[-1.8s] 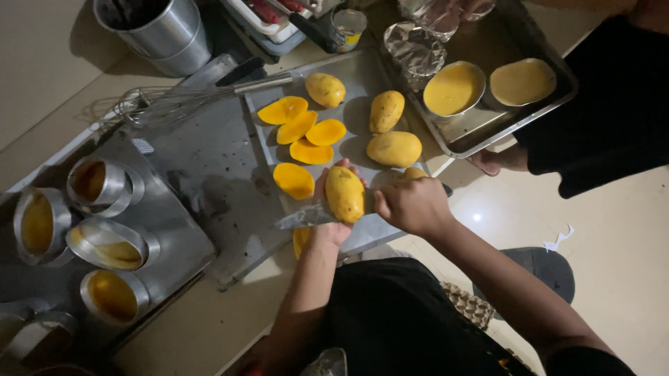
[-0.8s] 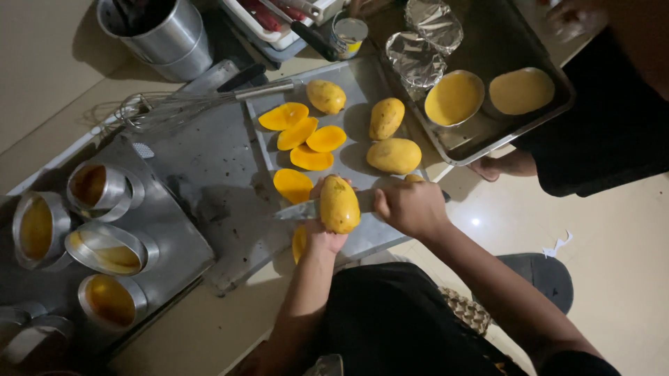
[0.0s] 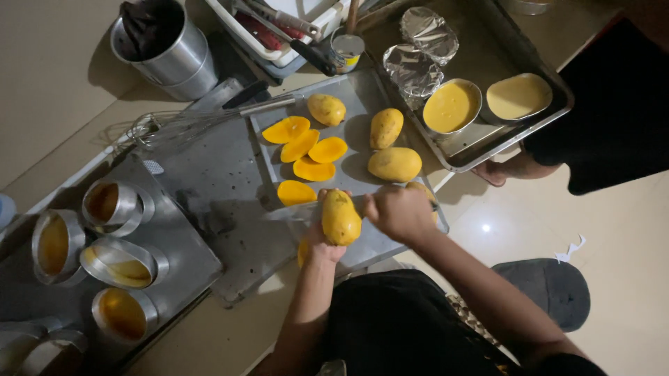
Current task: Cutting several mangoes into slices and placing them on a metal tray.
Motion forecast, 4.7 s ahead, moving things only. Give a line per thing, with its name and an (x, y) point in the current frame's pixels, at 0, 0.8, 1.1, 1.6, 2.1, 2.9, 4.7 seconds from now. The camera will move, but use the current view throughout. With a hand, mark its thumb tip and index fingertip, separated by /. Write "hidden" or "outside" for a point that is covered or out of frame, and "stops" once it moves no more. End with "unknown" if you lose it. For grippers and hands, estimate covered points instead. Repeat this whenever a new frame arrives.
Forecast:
kitchen knife with black handle: (345, 207) (347, 213) (338, 213) (337, 207) (345, 198) (359, 181) (448, 185)
small yellow mango: (341, 217) (338, 226) (336, 228) (337, 230) (337, 247) (292, 219) (313, 246)
small mango slice: hidden hidden hidden hidden (342, 219) (332, 202) (321, 197)
left hand: (320, 203)/(328, 193) (311, 214)/(328, 204) (314, 215)/(332, 203) (313, 216)/(346, 215) (325, 227)/(350, 219) (291, 200)/(290, 190) unknown
right hand: (365, 199)/(377, 209) (361, 207)/(371, 219) (350, 209)/(365, 223) (345, 220)/(369, 224) (352, 218)/(370, 218) (347, 201)/(356, 215) (430, 209)/(425, 213)

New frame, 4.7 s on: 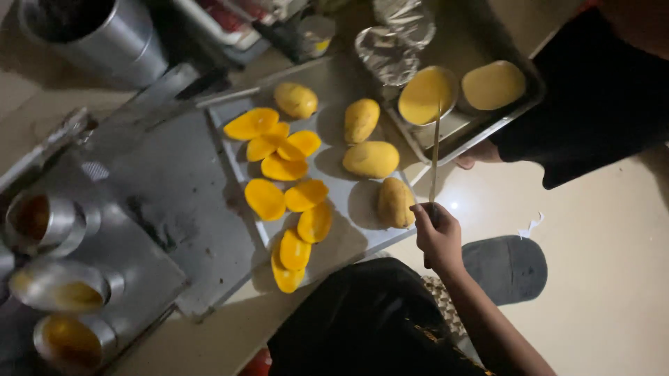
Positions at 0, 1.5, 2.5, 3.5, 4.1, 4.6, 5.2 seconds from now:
kitchen knife with black handle: (434, 180) (411, 187) (368, 220) (362, 221) (351, 218) (328, 220) (353, 216)
large blemished mango: (396, 203) (371, 207) (340, 177) (342, 186) (329, 189) (323, 191) (333, 196)
right hand: (416, 205)/(410, 208) (396, 215)/(392, 222) (394, 238)/(422, 228) (383, 238)/(409, 224) (370, 234)/(394, 220) (356, 235)/(374, 213) (373, 222)/(386, 209)

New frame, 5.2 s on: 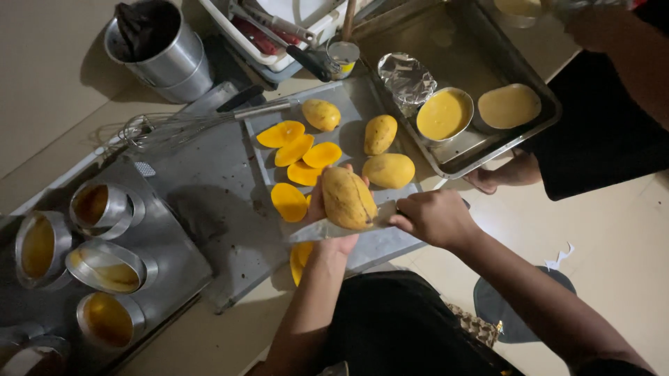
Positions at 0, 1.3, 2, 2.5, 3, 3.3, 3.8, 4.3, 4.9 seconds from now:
kitchen knife with black handle: (366, 218) (351, 207) (358, 197) (343, 195) (351, 197) (359, 201) (347, 199) (370, 199) (398, 196)
large blemished mango: (348, 198) (348, 204) (352, 207) (353, 211) (353, 218) (346, 219) (343, 220) (352, 230) (318, 227)
left hand: (316, 176)/(339, 165) (320, 189)/(331, 169) (320, 195)/(340, 175) (324, 198)/(342, 177) (311, 204)/(344, 190) (314, 206)/(343, 190) (330, 214)/(336, 201) (354, 224)/(349, 205) (299, 213)/(319, 196)
right hand: (385, 223)/(397, 214) (382, 196)/(394, 207) (386, 192)/(403, 211) (378, 190)/(389, 203) (375, 191)/(386, 206) (380, 195)/(391, 210) (370, 197)/(379, 216) (384, 207)/(394, 213) (390, 228)/(381, 226)

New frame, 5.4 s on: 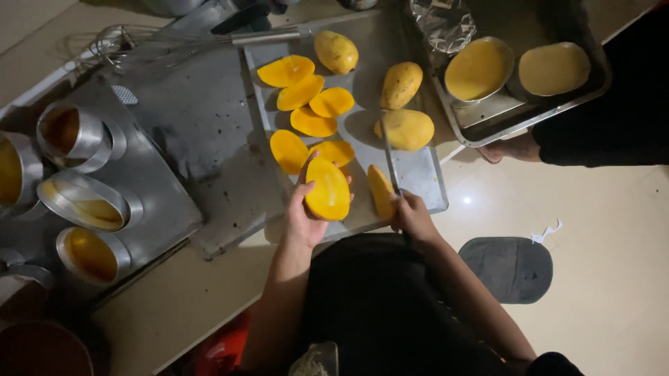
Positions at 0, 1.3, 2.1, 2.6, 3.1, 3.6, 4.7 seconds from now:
kitchen knife with black handle: (394, 178) (374, 125) (376, 146) (367, 209) (372, 203) (365, 210) (368, 204)
large blemished mango: (327, 189) (295, 194) (336, 163) (338, 157) (342, 157) (346, 160) (349, 159)
large mango slice: (382, 192) (359, 139) (379, 141) stops
left hand: (307, 182)/(317, 152) (257, 183)/(300, 157) (296, 154)/(331, 119) (302, 138)/(332, 120) (305, 137)/(342, 125) (304, 138)/(346, 126) (312, 139)/(349, 127)
right hand: (394, 193)/(390, 203) (374, 156)/(383, 157) (357, 189)/(356, 196) (393, 226)/(416, 219) (398, 219)/(426, 208) (385, 226)/(415, 213) (390, 219)/(420, 209)

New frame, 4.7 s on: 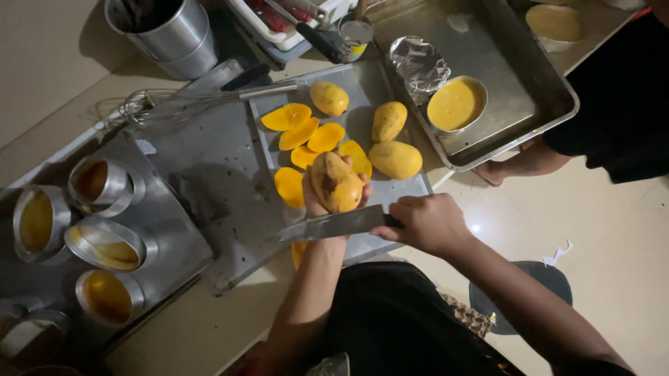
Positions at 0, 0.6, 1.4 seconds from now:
left hand: (302, 167)/(334, 154) (316, 168)/(349, 161) (312, 174)/(341, 166)

